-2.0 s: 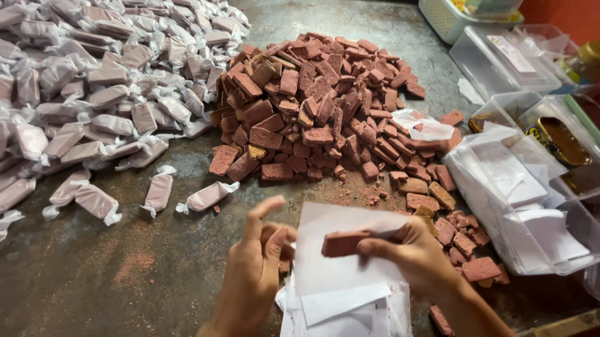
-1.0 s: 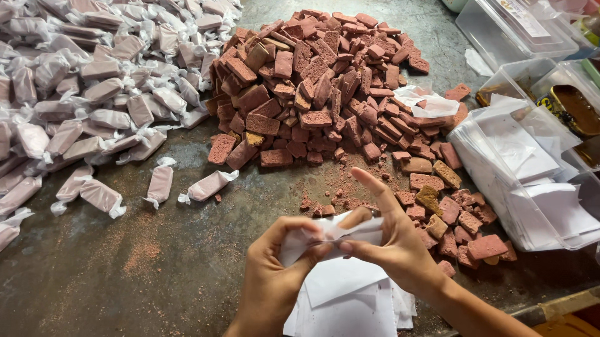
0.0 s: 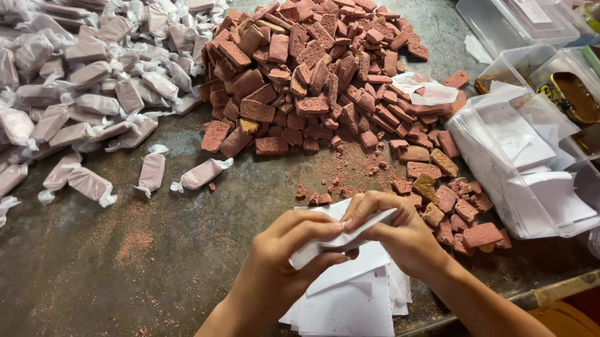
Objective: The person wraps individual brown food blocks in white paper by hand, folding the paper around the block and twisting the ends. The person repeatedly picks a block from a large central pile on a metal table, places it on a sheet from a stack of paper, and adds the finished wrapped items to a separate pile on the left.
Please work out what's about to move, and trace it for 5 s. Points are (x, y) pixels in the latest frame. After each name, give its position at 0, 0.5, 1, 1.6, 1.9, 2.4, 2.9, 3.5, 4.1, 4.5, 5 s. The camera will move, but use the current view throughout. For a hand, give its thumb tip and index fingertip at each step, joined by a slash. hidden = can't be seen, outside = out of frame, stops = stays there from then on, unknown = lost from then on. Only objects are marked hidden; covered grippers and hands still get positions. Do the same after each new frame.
white wrapping paper: (339, 238) (326, 223) (338, 222) hidden hidden hidden hidden hidden hidden hidden hidden
brown food block: (414, 154) (414, 154) (414, 154) (412, 154) (403, 145) (367, 190) (348, 218) (328, 227) (328, 217) (350, 206) (323, 225)
white wrapping paper: hidden hidden hidden (337, 238) (321, 234) (318, 218) (299, 198) (323, 204) (337, 211) (354, 199) (324, 204)
left hand: (344, 258)/(339, 233) (326, 242)/(321, 214) (330, 238)/(308, 254) (313, 242)/(296, 226) (299, 221)/(291, 211) (281, 197)/(286, 211) (250, 180)/(269, 191) (324, 231)/(302, 188) (319, 226)/(293, 183) (305, 232)/(290, 180) (319, 225)/(307, 229)
right hand: (355, 230)/(352, 228) (356, 210)/(343, 203) (361, 205)/(372, 203) (411, 153)/(429, 152) (403, 158)/(418, 150) (381, 187)/(391, 181) (358, 217)/(367, 204) (340, 233)/(339, 165) (400, 174)/(413, 181) (367, 202)/(359, 194) (362, 203)/(375, 212)

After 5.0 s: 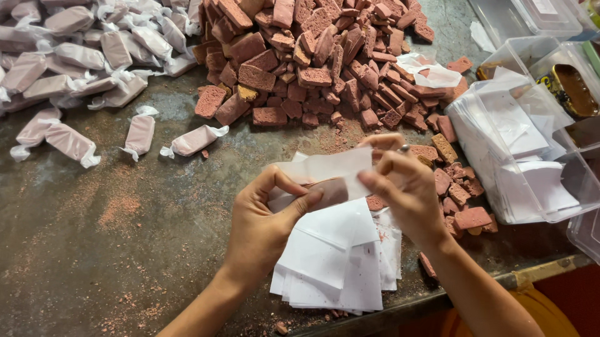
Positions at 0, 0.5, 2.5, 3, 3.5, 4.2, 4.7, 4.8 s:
brown food block: (326, 194) (347, 200) hidden hidden hidden hidden hidden hidden
white wrapping paper: (323, 178) (344, 192) (214, 86) stops
tan-brown food block: (444, 149) (444, 149) hidden hidden (440, 146) (447, 129) (335, 172) (325, 183)
left hand: (320, 195)/(306, 200) (336, 220)/(334, 198) unknown
right hand: (363, 176)/(376, 188) (353, 189)/(349, 183) (446, 124)/(440, 117) (437, 124)/(432, 116) (451, 139)/(449, 143) (442, 137)/(444, 128) (350, 185)/(354, 176) (339, 193)/(344, 190)

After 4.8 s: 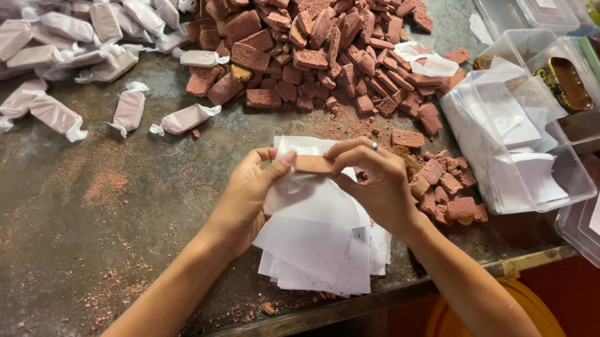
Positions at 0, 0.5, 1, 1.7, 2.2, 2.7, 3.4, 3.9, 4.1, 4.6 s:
tan-brown food block: (314, 164) (318, 172) (327, 178) (317, 178) hidden hidden hidden hidden hidden hidden
white wrapping paper: (302, 176) (318, 170) (326, 166) (316, 169) (330, 176) (341, 171) (332, 187) (132, 48) stops
reddish-brown food block: (429, 119) (429, 119) (429, 119) (429, 119) (429, 119) (429, 119) (429, 119) (429, 119) (432, 117) (404, 108)
white wrapping paper: hidden hidden hidden hidden hidden hidden (309, 164) (309, 164) (314, 176) (301, 161)
left hand: (295, 155)/(286, 152) (300, 172)/(284, 144) (302, 171)/(298, 141) (311, 174)/(297, 180) (330, 200)/(328, 180) (317, 188)/(319, 181) (336, 210)/(308, 206) (258, 141)/(238, 121) (282, 167)/(271, 167) (286, 159)/(276, 166)
right hand: (328, 173)/(332, 170) (350, 177)/(349, 166) (341, 183)/(331, 177) (345, 176)/(361, 156) (349, 186)/(350, 174) (370, 162)/(378, 160) (349, 170)/(359, 171) (429, 118)/(428, 114) (431, 138)/(432, 115) (402, 125)/(414, 118)

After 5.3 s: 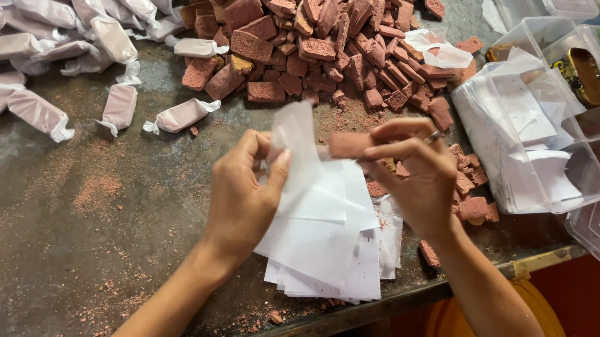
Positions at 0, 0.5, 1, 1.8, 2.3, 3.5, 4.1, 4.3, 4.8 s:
reddish-brown food block: (351, 145) (334, 174) (327, 182) hidden hidden hidden hidden hidden hidden
white wrapping paper: (295, 154) (320, 164) (335, 173) (327, 179) (347, 177) hidden hidden hidden hidden
reddish-brown food block: (441, 113) (441, 113) (441, 113) (441, 113) (441, 113) (436, 123) (334, 188) (334, 186) (350, 178)
white wrapping paper: hidden hidden hidden hidden (303, 157) (312, 172) (327, 180) (339, 179) (352, 176)
left hand: (289, 155)/(277, 168) (326, 187)/(315, 147) (329, 192)/(317, 139) (332, 190)/(316, 162) (333, 202)/(334, 165) (280, 168)/(277, 167) (321, 182)/(300, 158) (322, 182)/(302, 159) (323, 202)/(318, 148)
right hand: (356, 164)/(366, 156) (355, 183)/(365, 180) (349, 189)/(346, 188) (349, 196)/(345, 162) (378, 168)/(383, 168) (434, 116)/(449, 112) (355, 194)/(348, 131) (353, 192)/(354, 198) (365, 181)/(357, 181)

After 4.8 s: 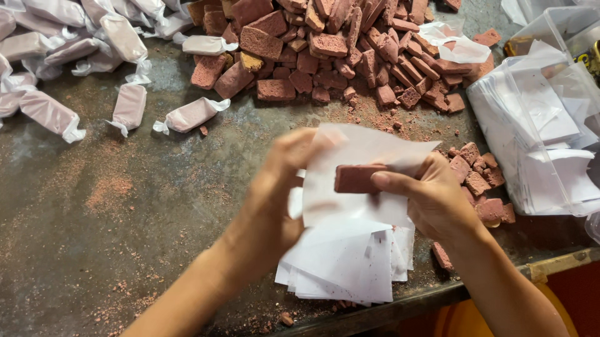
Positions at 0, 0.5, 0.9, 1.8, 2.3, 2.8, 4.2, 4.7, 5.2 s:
reddish-brown food block: (360, 179) (343, 194) hidden hidden hidden hidden hidden hidden hidden
white wrapping paper: (361, 176) (341, 180) (363, 195) (364, 185) (363, 144) hidden hidden hidden hidden
white wrapping paper: hidden hidden hidden hidden (327, 233) (327, 230) (330, 194) stops
left hand: (332, 204)/(328, 149) (344, 194)/(322, 199) (356, 219)/(351, 193) (337, 208)/(345, 180) (295, 198)/(308, 183) (298, 210)/(302, 188) (287, 205)/(307, 172) (301, 193)/(315, 174) (303, 182)/(321, 173)
right hand: (375, 182)/(367, 181) (384, 180)/(397, 173) (384, 193)/(385, 186) (385, 167)/(388, 165) (383, 155)/(379, 152) (432, 115)/(419, 130) (445, 107)/(429, 84) (438, 144)/(438, 133) (451, 151)/(452, 141)

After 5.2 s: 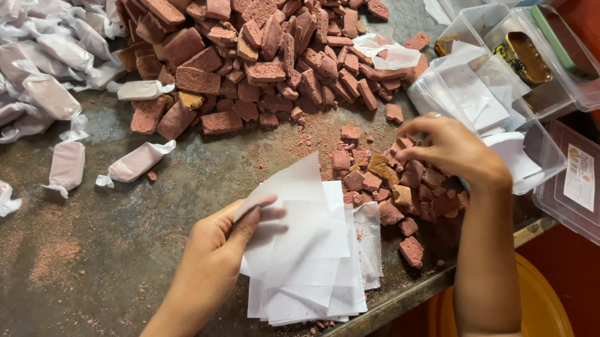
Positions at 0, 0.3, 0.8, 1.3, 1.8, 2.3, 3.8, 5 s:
reddish-brown food block: hidden hidden (270, 207) (266, 208) (289, 210) (293, 215) hidden hidden
white wrapping paper: (286, 215) (289, 219) (257, 204) (264, 190) (291, 194) (301, 201) (311, 210) hidden
left hand: (258, 213)/(277, 199) (263, 215)/(281, 199) (261, 207)/(269, 189) (258, 215)/(269, 200) (280, 227)/(283, 217) (284, 234)/(291, 220) (287, 242)/(287, 217) (260, 227)/(249, 208)
right hand: (400, 153)/(400, 144) (374, 114)/(381, 89) (303, 213)/(294, 207) (322, 235)/(282, 188) (315, 213)/(312, 208) (312, 219)/(301, 210) (331, 186)/(344, 189) (260, 157)/(229, 150)

